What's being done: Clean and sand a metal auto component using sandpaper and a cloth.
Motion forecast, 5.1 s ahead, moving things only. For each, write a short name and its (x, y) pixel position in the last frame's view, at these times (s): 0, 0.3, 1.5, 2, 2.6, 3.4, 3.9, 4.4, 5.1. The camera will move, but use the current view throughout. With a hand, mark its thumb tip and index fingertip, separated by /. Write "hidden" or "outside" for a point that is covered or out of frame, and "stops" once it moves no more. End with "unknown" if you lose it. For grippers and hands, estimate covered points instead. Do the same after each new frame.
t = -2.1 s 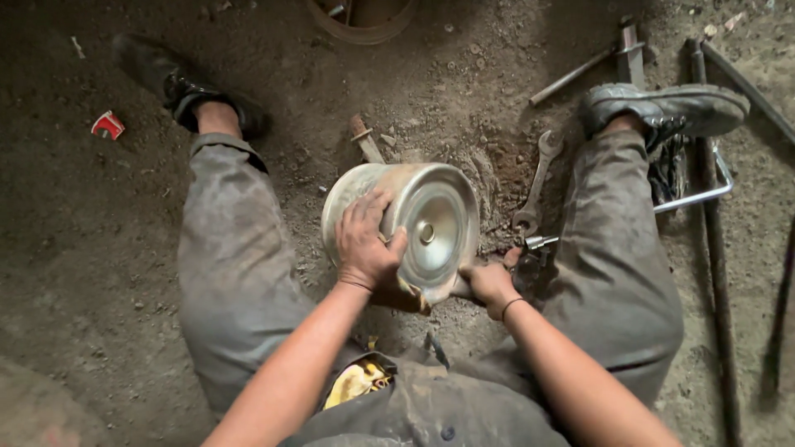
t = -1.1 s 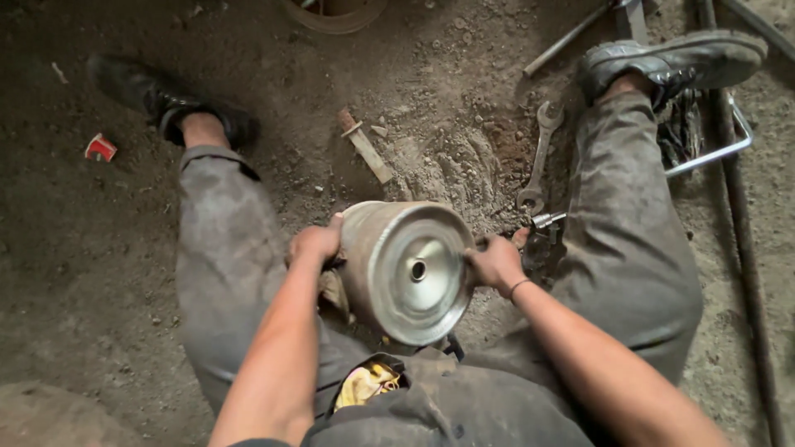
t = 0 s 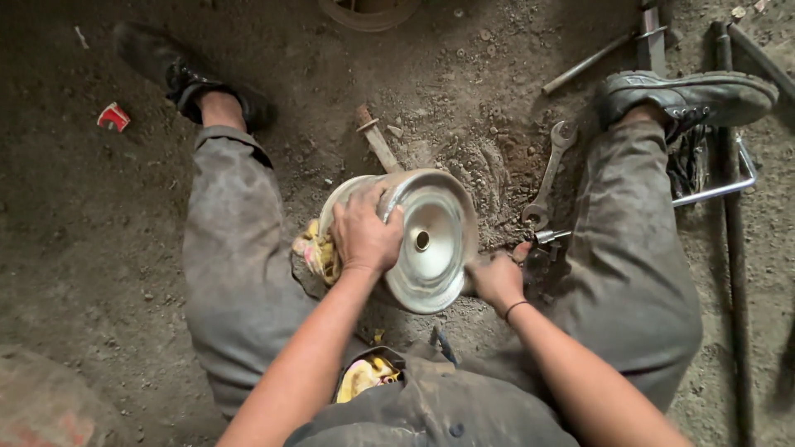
dark sandpaper piece: (472, 276) (470, 258) (468, 228) (470, 254) (469, 276) (466, 270) (469, 250) (471, 246) (472, 172)
left hand: (401, 209)/(384, 184) (396, 210)/(382, 183) (377, 211)/(370, 185) (383, 209)/(377, 182) (377, 213)/(370, 186) (378, 209)/(374, 180) (382, 209)/(380, 182) (381, 211)/(376, 183) (388, 210)/(384, 182)
right hand: (467, 254)/(487, 260) (466, 237)/(485, 234) (458, 220)/(473, 218) (459, 237)/(479, 235) (460, 256)/(477, 252) (457, 250)/(469, 247) (460, 232)/(479, 232) (462, 234)/(479, 231) (455, 184)/(470, 182)

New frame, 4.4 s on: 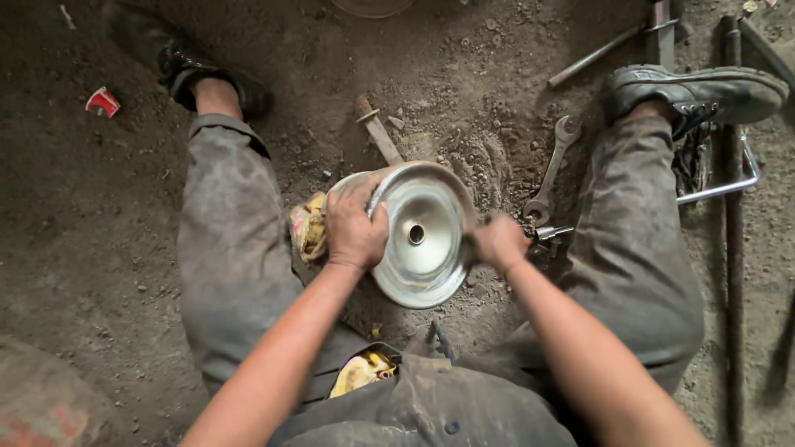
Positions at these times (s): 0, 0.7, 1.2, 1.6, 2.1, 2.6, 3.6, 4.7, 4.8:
dark sandpaper piece: (471, 242) (473, 168) (480, 207) (478, 201) (474, 203) (481, 220) (465, 182) (476, 235) (472, 246)
left hand: (381, 207)/(376, 177) (387, 205)/(384, 177) (389, 205)/(384, 176) (387, 203)/(390, 175) stops
right hand: (462, 230)/(479, 227) (456, 180)/(471, 178) (463, 212)/(491, 203) (465, 205)/(482, 203) (464, 205)/(478, 202) (469, 219)/(483, 215) (462, 193)/(471, 192) (465, 248)/(473, 239) (462, 258)/(473, 246)

